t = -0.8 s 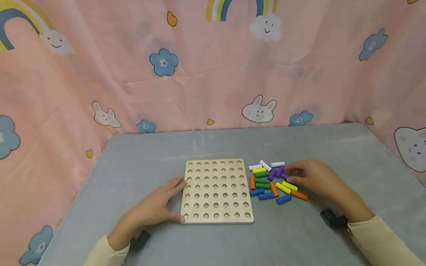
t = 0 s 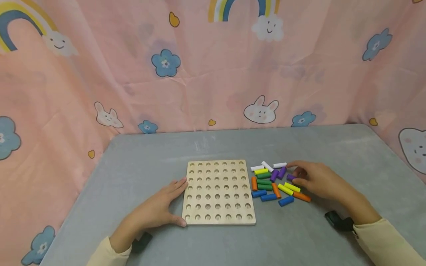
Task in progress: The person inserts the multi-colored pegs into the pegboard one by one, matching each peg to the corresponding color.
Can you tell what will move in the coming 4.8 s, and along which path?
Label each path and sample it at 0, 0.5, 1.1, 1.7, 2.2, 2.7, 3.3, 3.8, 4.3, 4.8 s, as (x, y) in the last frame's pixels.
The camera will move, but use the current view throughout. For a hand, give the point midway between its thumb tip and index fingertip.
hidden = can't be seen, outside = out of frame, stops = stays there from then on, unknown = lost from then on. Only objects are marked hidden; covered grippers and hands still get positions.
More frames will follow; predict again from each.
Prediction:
purple peg: (292, 177) (291, 172) (292, 170) (290, 171) (287, 168) (259, 162) (224, 162) (203, 160) (193, 160) (191, 162)
right hand: (294, 174) (294, 172) (293, 172) (293, 173) (289, 169) (263, 163) (228, 162) (208, 160) (198, 160) (196, 162)

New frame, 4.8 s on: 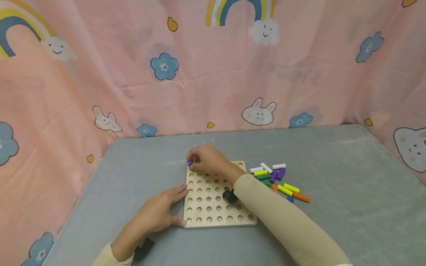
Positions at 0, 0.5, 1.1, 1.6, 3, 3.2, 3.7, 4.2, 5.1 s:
right hand: (195, 164) (199, 165) (231, 178) (265, 176) (285, 177) (286, 177) (285, 177) (284, 175) (283, 171)

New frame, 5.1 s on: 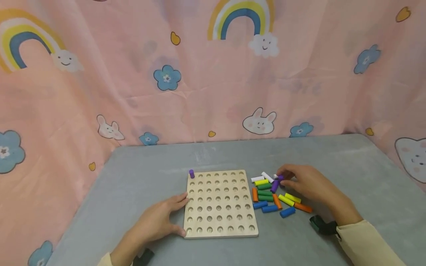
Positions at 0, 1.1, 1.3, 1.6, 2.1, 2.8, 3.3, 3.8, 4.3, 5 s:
purple peg: (280, 179) (227, 170) (217, 170) (206, 171) (200, 171) stops
right hand: (284, 180) (231, 170) (221, 170) (210, 171) (204, 171) (204, 172) (215, 175) (248, 178) (265, 181) (276, 185)

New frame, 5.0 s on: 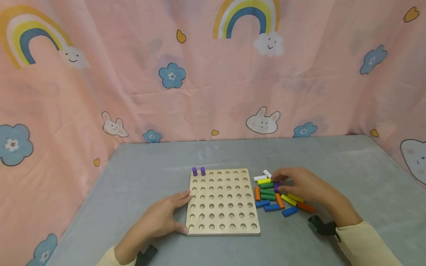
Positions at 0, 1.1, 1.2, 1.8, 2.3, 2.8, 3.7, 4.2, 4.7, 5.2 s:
purple peg: (277, 187) (280, 185) (280, 185) (278, 186) (278, 186) (277, 184) (276, 180) (275, 180) (265, 173) (241, 170)
right hand: (279, 185) (282, 187) (283, 187) (281, 188) (279, 188) (279, 186) (279, 182) (277, 182) (267, 174) (245, 170)

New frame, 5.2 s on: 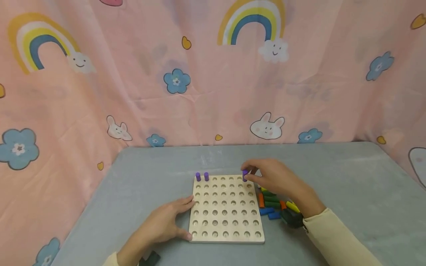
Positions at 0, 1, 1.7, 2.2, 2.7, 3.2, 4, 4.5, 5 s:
purple peg: (245, 175) (215, 174) stops
right hand: (249, 176) (219, 173) (218, 175) (235, 179) (262, 186) (280, 194) (302, 200) (303, 202) (300, 201)

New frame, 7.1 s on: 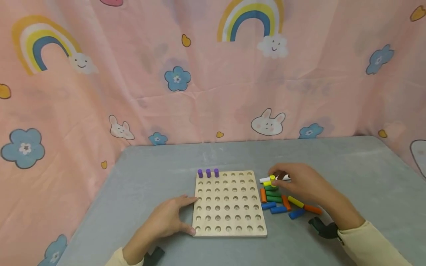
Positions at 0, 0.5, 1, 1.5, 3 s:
yellow peg: (273, 180) (257, 176) (236, 176) (222, 178) (199, 180)
right hand: (275, 180) (261, 178) (241, 179) (226, 180) (204, 180)

